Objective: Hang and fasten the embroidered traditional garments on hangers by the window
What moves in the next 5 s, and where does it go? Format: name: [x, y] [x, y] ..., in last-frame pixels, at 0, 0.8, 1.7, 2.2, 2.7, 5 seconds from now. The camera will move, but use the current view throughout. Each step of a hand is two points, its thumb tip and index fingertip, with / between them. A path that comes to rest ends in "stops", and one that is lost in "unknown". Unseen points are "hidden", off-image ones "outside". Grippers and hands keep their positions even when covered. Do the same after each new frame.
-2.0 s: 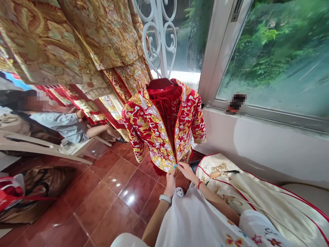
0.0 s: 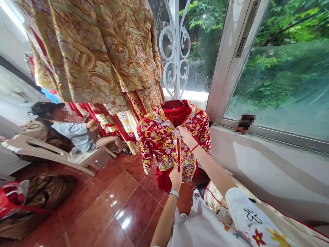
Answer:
red embroidered jacket: [174, 139] [175, 136] [174, 132] [173, 135] [172, 135] [172, 129]
left hand: [180, 167]/[180, 170] [138, 127]/[138, 128] [171, 146]/[169, 142] [177, 155]/[178, 149] [175, 135]/[177, 124] unknown
right hand: [176, 129]/[178, 131] [199, 106]/[198, 109] [179, 135]/[179, 137] [176, 132]/[176, 137] [175, 129]/[176, 135] [231, 197]/[227, 195]

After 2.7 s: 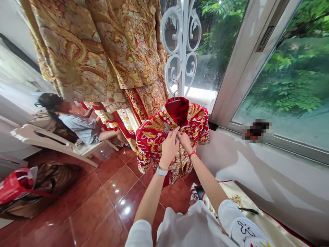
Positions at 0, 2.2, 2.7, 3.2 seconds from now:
wooden hanger with black arms: [227, 208] [227, 208] [218, 185] [207, 158]
right hand: [176, 132]/[178, 139] [232, 208]/[228, 205] unknown

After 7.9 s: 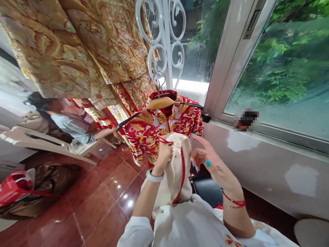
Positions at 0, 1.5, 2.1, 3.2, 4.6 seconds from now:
cream skirt with red trim: [174, 172] [186, 177] [175, 172] [174, 155] [161, 148]
left hand: [187, 140]/[183, 143] [166, 173]/[171, 170] [150, 149]/[154, 142] [164, 171]/[171, 159] [123, 138]/[132, 132]
right hand: [199, 157]/[192, 135] [201, 145]/[202, 151] [216, 177]/[210, 161] [176, 127]/[171, 124] [188, 113]/[188, 103]

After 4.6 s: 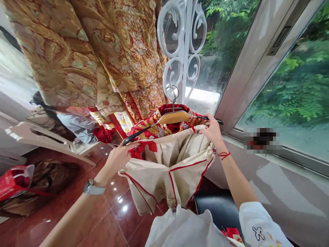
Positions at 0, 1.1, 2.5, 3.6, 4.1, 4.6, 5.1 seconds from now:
cream skirt with red trim: [167, 168] [168, 169] [164, 165] [168, 166] [165, 177] [175, 174] [174, 171]
left hand: [126, 152]/[136, 144] [124, 141]/[138, 135] unknown
right hand: [200, 131]/[201, 120] [207, 129]/[205, 119] [200, 136]/[197, 122] [195, 133]/[194, 118] [203, 169]/[200, 165] [228, 127]/[223, 129] [224, 122]/[219, 126]

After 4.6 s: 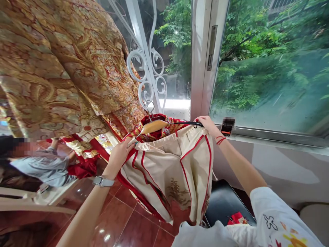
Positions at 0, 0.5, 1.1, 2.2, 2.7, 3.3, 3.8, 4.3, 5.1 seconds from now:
cream skirt with red trim: [169, 172] [168, 171] [169, 161] [160, 166] [163, 163] [163, 160] [164, 163] [164, 162] [167, 162]
left hand: [133, 144]/[131, 139] [169, 137]/[171, 124] [182, 131]/[188, 122] [143, 140]/[147, 134] [161, 161]/[154, 154] [172, 169]/[172, 168] [172, 173]/[172, 170] [175, 181]/[177, 186] [178, 180]/[177, 189]
right hand: [197, 121]/[195, 124] [195, 119]/[192, 123] [198, 110]/[189, 109] [173, 128]/[167, 120] [175, 153]/[172, 145] [171, 164]/[172, 166] [175, 174]/[176, 178] [177, 181]/[178, 185] [180, 184]/[176, 182]

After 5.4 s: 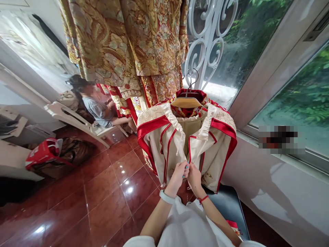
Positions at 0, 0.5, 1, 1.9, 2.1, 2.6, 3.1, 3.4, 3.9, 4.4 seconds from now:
cream skirt with red trim: [185, 145] [184, 146] [185, 146] [189, 150] [187, 152] [186, 152] [185, 151] [187, 149] stops
left hand: [191, 162]/[185, 169] [188, 130]/[180, 137] [184, 136]/[182, 142] [199, 101]/[200, 105] [198, 102]/[200, 104] [179, 141]/[177, 133] [188, 142]/[191, 143] [190, 144]/[188, 150] [190, 147]/[187, 152] [189, 142]/[189, 143]
right hand: [188, 169]/[186, 169] [186, 166]/[186, 162] unknown

